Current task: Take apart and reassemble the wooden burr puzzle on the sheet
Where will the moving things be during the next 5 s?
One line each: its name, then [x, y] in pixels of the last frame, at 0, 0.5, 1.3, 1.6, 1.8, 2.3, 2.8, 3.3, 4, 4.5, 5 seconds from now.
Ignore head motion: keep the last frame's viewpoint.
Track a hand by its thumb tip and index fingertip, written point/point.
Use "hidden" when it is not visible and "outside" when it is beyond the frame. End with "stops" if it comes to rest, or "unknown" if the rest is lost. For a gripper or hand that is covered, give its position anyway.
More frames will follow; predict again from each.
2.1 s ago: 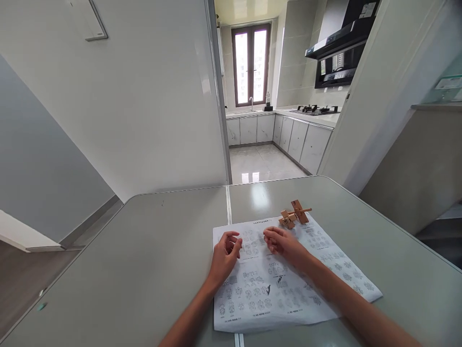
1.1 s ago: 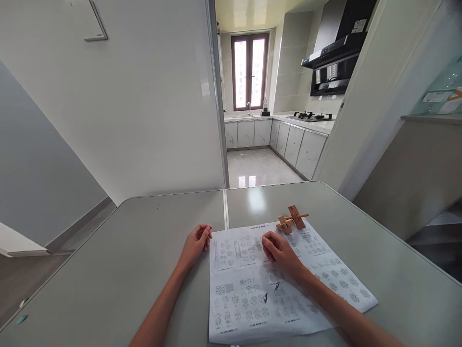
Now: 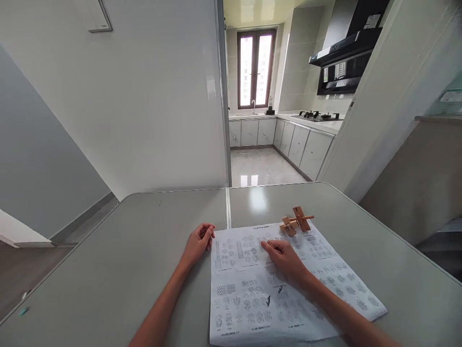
reddish flat-slat wooden burr puzzle: [302, 219] [302, 219] [302, 219] [302, 219] [302, 219] [302, 219] [300, 219] [301, 219] [295, 210] [252, 245] [243, 256]
left hand: [214, 227]/[216, 230] [217, 229]/[218, 234] [218, 231]/[219, 234] [217, 231]/[219, 235] [217, 231]/[219, 234] [217, 231]/[219, 234] [217, 230]/[220, 234] [217, 231]/[219, 235] [217, 231]/[219, 235] [246, 266]/[239, 233] [256, 285]/[247, 239]
right hand: [263, 242]/[280, 253] [262, 242]/[279, 253] [263, 241]/[277, 256] [271, 234]/[283, 251] [298, 219]/[303, 241] [316, 213]/[317, 218] [311, 215]/[311, 213] [310, 214]/[313, 219] [300, 216]/[304, 216] [265, 245]/[267, 248] [257, 257]/[258, 258]

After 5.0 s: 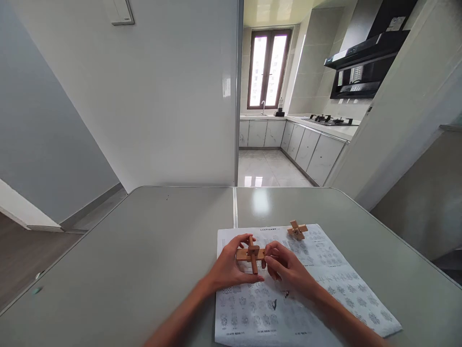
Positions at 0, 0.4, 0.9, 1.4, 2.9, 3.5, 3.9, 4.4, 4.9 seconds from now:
reddish flat-slat wooden burr puzzle: [252, 254] [253, 256] [253, 257] [253, 257] [257, 261] [258, 261] [249, 250] [243, 247] [247, 250]
notched flat wooden slat: hidden hidden hidden hidden hidden hidden [272, 262] [269, 264] [264, 268]
left hand: [264, 285]/[255, 238] [263, 286]/[256, 242] [263, 283]/[256, 246] [263, 284]/[256, 246] [264, 280]/[261, 248] [259, 265]/[259, 260] [252, 250]/[247, 260] [247, 241]/[249, 249] [250, 244]/[250, 254]
right hand: [266, 256]/[266, 258] [265, 254]/[261, 255] [265, 255]/[263, 256] [264, 255]/[264, 257] [259, 263]/[260, 251] [262, 259]/[258, 247] [271, 245]/[267, 236] [270, 250]/[265, 243] [266, 256]/[259, 249]

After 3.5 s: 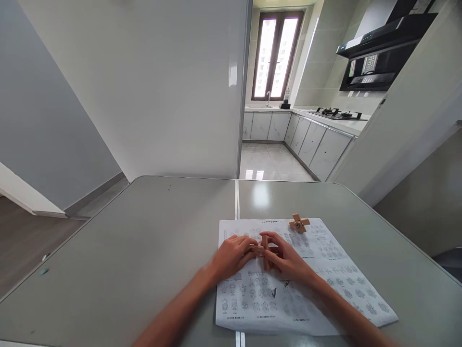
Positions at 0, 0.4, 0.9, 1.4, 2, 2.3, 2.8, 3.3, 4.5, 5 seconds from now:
reddish flat-slat wooden burr puzzle: [260, 251] [251, 239] [245, 236] [249, 239] [251, 243] [251, 245] [248, 245] [247, 241] [238, 235] [252, 253]
notched flat wooden slat: hidden [274, 251] [270, 253] [266, 257] stops
slotted flat wooden slat: hidden [260, 242] [254, 237] [256, 241] [259, 246] [257, 250] [252, 257] [252, 258] [250, 275] [284, 254]
left hand: [260, 254]/[259, 249] [253, 240]/[248, 250] [248, 231]/[250, 239] [251, 234]/[251, 243] [253, 238]/[252, 247] [254, 238]/[253, 250] [252, 236]/[250, 249] [250, 232]/[248, 246] [237, 218]/[235, 235] [255, 238]/[252, 251]
right hand: [263, 248]/[259, 237] [272, 236]/[268, 227] [270, 241]/[266, 234] [266, 247]/[260, 240] [266, 248]/[261, 244] [266, 251]/[261, 249] [266, 255]/[261, 257] [267, 256]/[262, 257] [263, 266]/[259, 271] [280, 232]/[289, 248]

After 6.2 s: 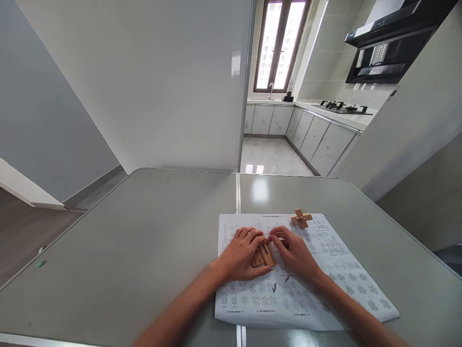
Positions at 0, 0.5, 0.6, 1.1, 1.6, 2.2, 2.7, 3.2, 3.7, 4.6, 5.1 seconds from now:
reddish flat-slat wooden burr puzzle: [255, 260] [240, 241] [239, 238] [222, 230] stops
notched flat wooden slat: [261, 257] [244, 236] [242, 233] [230, 225] stops
slotted flat wooden slat: [268, 254] [249, 231] [247, 228] [239, 221] stops
light square-bar wooden burr puzzle: [301, 219] [301, 219] [301, 219] [301, 219] [301, 219] [301, 219] [299, 219] [298, 218] [291, 217] [266, 251] [264, 249]
left hand: [272, 273]/[271, 243] [254, 240]/[249, 224] [252, 237]/[246, 220] [262, 260]/[260, 258] [260, 260]/[251, 264] [259, 260]/[251, 264] [259, 260]/[250, 264] [258, 260]/[250, 264] [261, 261]/[252, 265] [273, 274]/[269, 244] [273, 271]/[262, 240]
right hand: [271, 236]/[270, 237] [270, 238]/[269, 237] [269, 238]/[269, 237] [270, 240]/[269, 242] [270, 239]/[268, 241] [293, 215]/[285, 221] [300, 215]/[294, 217] [298, 217]/[296, 216] [292, 218]/[291, 226] [277, 255]/[283, 282] [273, 253]/[277, 270]

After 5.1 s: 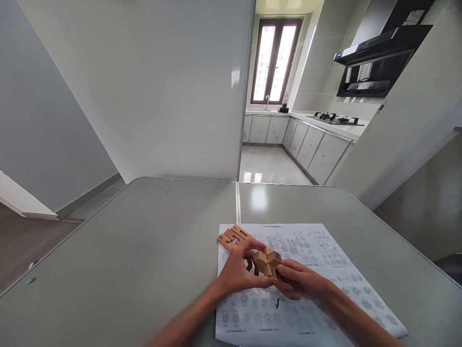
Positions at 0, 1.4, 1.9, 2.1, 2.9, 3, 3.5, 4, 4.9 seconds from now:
light square-bar wooden burr puzzle: [268, 262] [265, 257] [267, 257] [269, 259] [261, 245] [261, 244] [261, 246] [263, 249] [261, 251]
left hand: [277, 286]/[265, 252] [276, 278]/[262, 249] [277, 280]/[265, 247] [279, 284]/[267, 248] [268, 259]/[256, 235] [268, 259]/[256, 235] [271, 264]/[259, 237] [274, 268]/[263, 239] [266, 264]/[260, 239]
right hand: [276, 266]/[281, 285] [270, 267]/[265, 266] [275, 269]/[263, 263] [284, 262]/[261, 255] [272, 253]/[270, 237] [270, 253]/[270, 235] [265, 261]/[263, 241] [271, 256]/[265, 249] [288, 238]/[293, 247]

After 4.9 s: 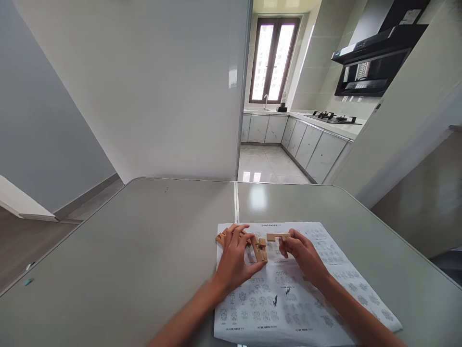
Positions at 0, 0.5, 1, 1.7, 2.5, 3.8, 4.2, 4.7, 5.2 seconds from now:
light square-bar wooden burr puzzle: [259, 250] [260, 251] [261, 251] [264, 250] [256, 242] [252, 241] stops
light notched wooden bar: [276, 237] [279, 252] [279, 253] [273, 249] [264, 242] [258, 242] stops
left hand: [264, 263]/[258, 238] [266, 266]/[260, 242] [266, 267]/[261, 242] [264, 264]/[261, 239] [258, 255]/[252, 232] [263, 285]/[263, 294] stops
right hand: [285, 237]/[291, 246] [284, 244]/[294, 255] [285, 245]/[296, 255] [275, 244]/[275, 254] [272, 258]/[263, 244] [277, 258]/[273, 267] stops

